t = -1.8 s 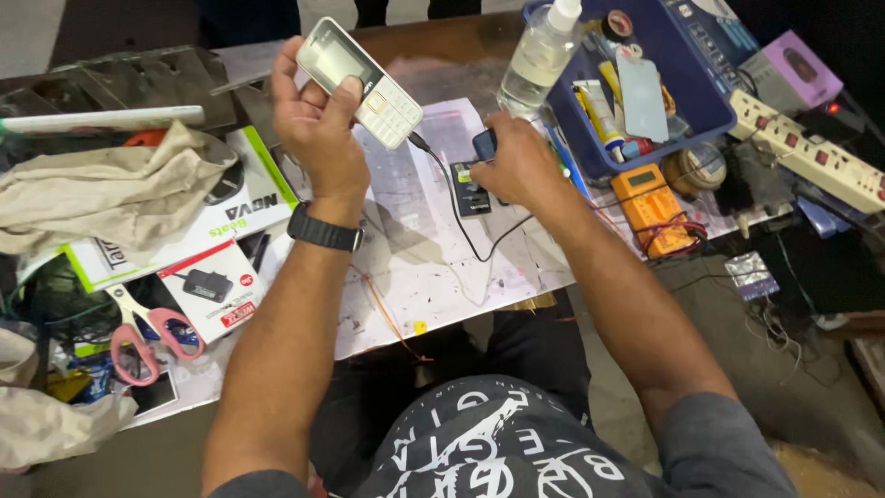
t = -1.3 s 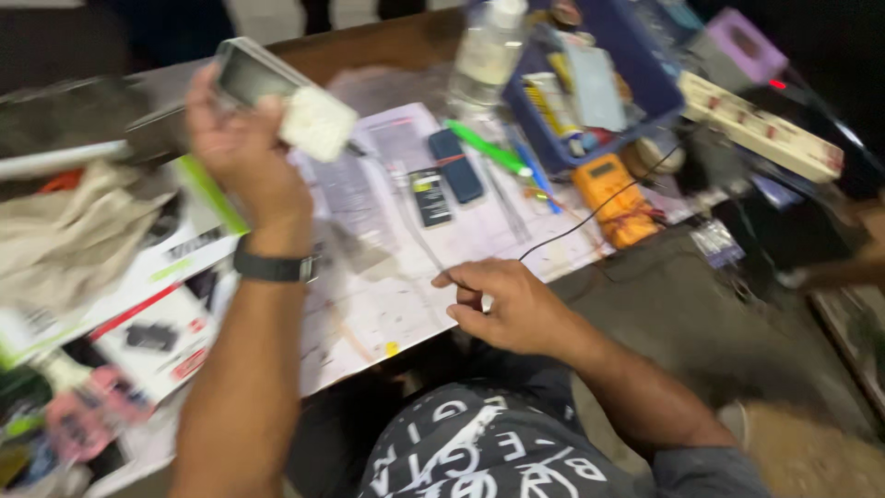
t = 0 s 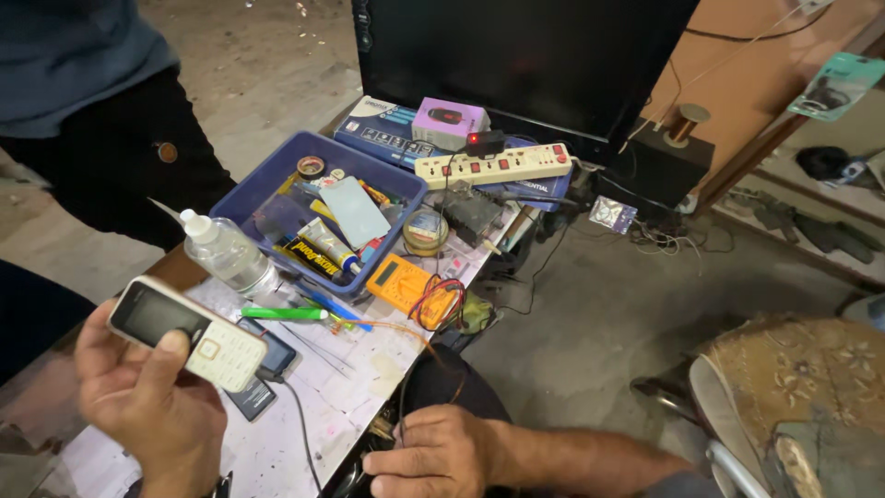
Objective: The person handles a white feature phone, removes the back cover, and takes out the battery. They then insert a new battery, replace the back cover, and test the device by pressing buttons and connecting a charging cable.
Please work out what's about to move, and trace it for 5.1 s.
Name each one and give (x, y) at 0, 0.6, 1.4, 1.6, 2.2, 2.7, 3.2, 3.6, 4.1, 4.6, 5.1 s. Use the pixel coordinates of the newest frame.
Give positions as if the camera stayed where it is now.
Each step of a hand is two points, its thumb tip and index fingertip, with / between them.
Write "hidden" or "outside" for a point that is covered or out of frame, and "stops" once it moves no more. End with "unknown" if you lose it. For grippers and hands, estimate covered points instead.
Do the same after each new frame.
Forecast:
white feature phone: (188, 333) (295, 278) (237, 298) (203, 345) (174, 358) (167, 360) (188, 355) stops
black charging cable: (315, 477) (351, 416) (338, 424) (320, 432) (324, 440) (326, 445) (333, 441) stops
left hand: (178, 337)/(131, 311) (298, 283)/(238, 230) (239, 301)/(170, 256) (210, 342)/(130, 310) (174, 364)/(97, 347) (157, 368)/(91, 344) (176, 363)/(104, 342) (177, 367)/(108, 344) (172, 368)/(106, 345) (171, 369)/(104, 345) (179, 367)/(111, 343)
right hand: (403, 485)/(381, 483) (441, 430)/(454, 381) (395, 355)/(382, 329) (329, 351)/(302, 313) (244, 380)/(207, 360) (219, 358)/(186, 362) (235, 350)/(212, 357) stops

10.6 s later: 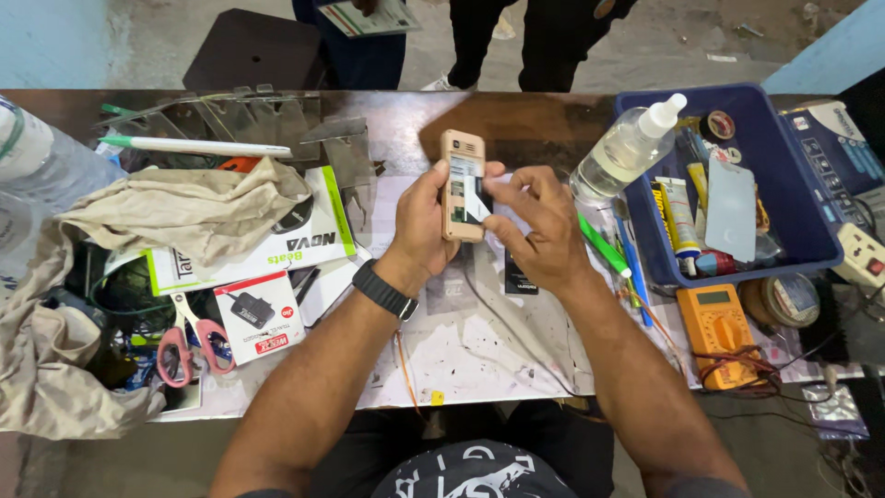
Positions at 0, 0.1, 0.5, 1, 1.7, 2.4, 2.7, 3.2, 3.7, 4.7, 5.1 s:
white feature phone: (463, 187) (474, 190) (464, 192) (470, 196) (474, 197) (489, 214) stops
black and white phone battery: (476, 199) (484, 197) (543, 183) (555, 189) (555, 183) (489, 212) (486, 219) (488, 227) (486, 225) (488, 234) (486, 234)
black charging cable: (517, 344) (511, 355) (517, 349) (510, 351) (510, 351) (498, 358) (498, 357) (490, 351) (490, 351) (488, 344) (487, 342)
left hand: (440, 164)/(480, 161) (449, 166)/(485, 167) (437, 161)/(480, 158) (444, 162)/(492, 163) (451, 162)/(498, 166) (465, 180)/(508, 185) (470, 190)/(505, 179) (466, 190)/(510, 181) (463, 189)/(511, 196) (465, 189)/(505, 177) (462, 188)/(506, 176)
right hand: (486, 225)/(490, 175) (481, 229)/(493, 173) (558, 178)/(550, 163) (568, 176)/(548, 162) (565, 172)/(554, 158) (496, 218)/(506, 186) (491, 221)/(494, 194) (496, 227)/(497, 201) (495, 223)/(494, 203) (493, 236)/(496, 207) (492, 238)/(496, 208)

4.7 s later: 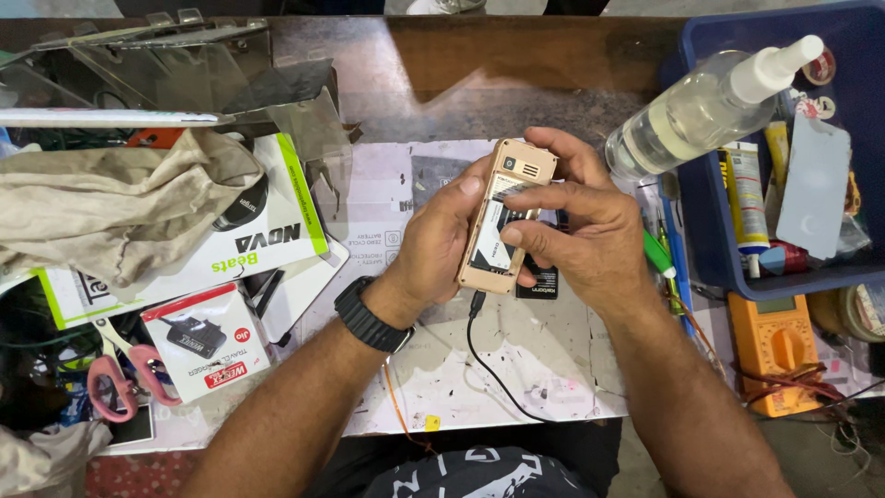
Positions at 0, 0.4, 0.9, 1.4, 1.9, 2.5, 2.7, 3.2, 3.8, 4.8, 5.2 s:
white feature phone: (506, 216) (506, 214) (505, 216) (502, 215) (494, 210) (480, 185) (487, 183) (473, 207) (466, 189) (480, 186) (479, 187)
black and white phone battery: (499, 237) (497, 237) (497, 238) (493, 237) (487, 235) (475, 210) (483, 209) (486, 218) hidden hidden hidden
black charging cable: (496, 380) (496, 380) (496, 381) (496, 382) (495, 382) (509, 380) (513, 377) (513, 393) (518, 384) (532, 377) (530, 378)
left hand: (470, 175)/(524, 149) (465, 175)/(525, 150) (465, 175)/(525, 152) (469, 173)/(527, 154) (491, 189)/(521, 152) (465, 151)/(510, 137) (443, 141)/(516, 155) (443, 153)/(509, 175) (482, 152)/(459, 129) (506, 157)/(452, 139) (506, 157)/(452, 139)
right hand: (505, 238)/(511, 201) (504, 242)/(511, 202) (503, 245)/(509, 205) (499, 241)/(507, 205) (497, 245)/(494, 196) (482, 254)/(496, 175) (483, 255)/(504, 176) (477, 279)/(494, 196) (504, 247)/(484, 190) (510, 208)/(507, 208) (508, 207)/(506, 208)

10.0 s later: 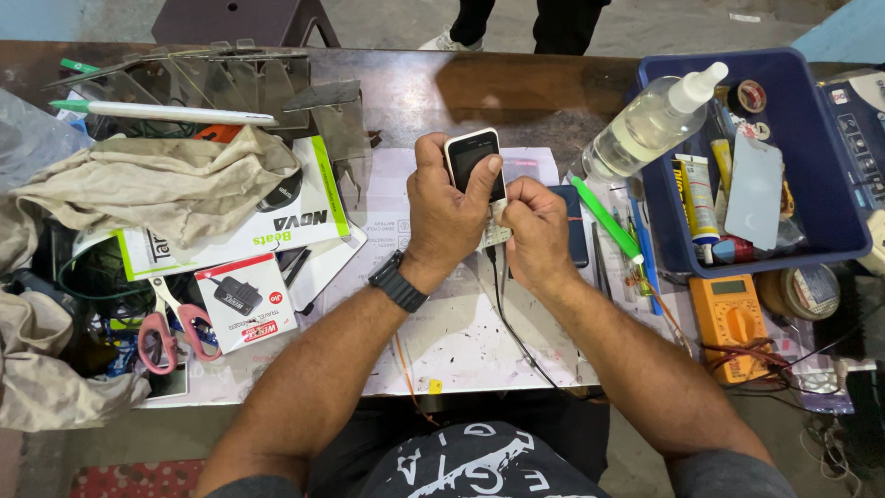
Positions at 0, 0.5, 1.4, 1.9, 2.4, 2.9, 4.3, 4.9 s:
white feature phone: (478, 188) (478, 189) (429, 159) (433, 153) (444, 154) (409, 157) (446, 158) (452, 145)
black charging cable: (523, 347) (522, 347) (471, 222) (559, 356) (490, 230) (740, 434) (621, 337) (621, 337)
left hand: (499, 157)/(459, 149) (499, 158)/(458, 151) (425, 117)/(400, 124) (410, 123)/(404, 123) (412, 123)/(399, 111) (397, 128)/(389, 123) (427, 126)/(420, 122) (485, 155)/(464, 140)
right hand: (504, 210)/(502, 212) (502, 212)/(503, 212) (466, 225)/(490, 209) (470, 218)/(485, 210) (471, 228)/(489, 229) (807, 363)/(815, 354) (851, 203)/(878, 177) (533, 180)/(465, 163)

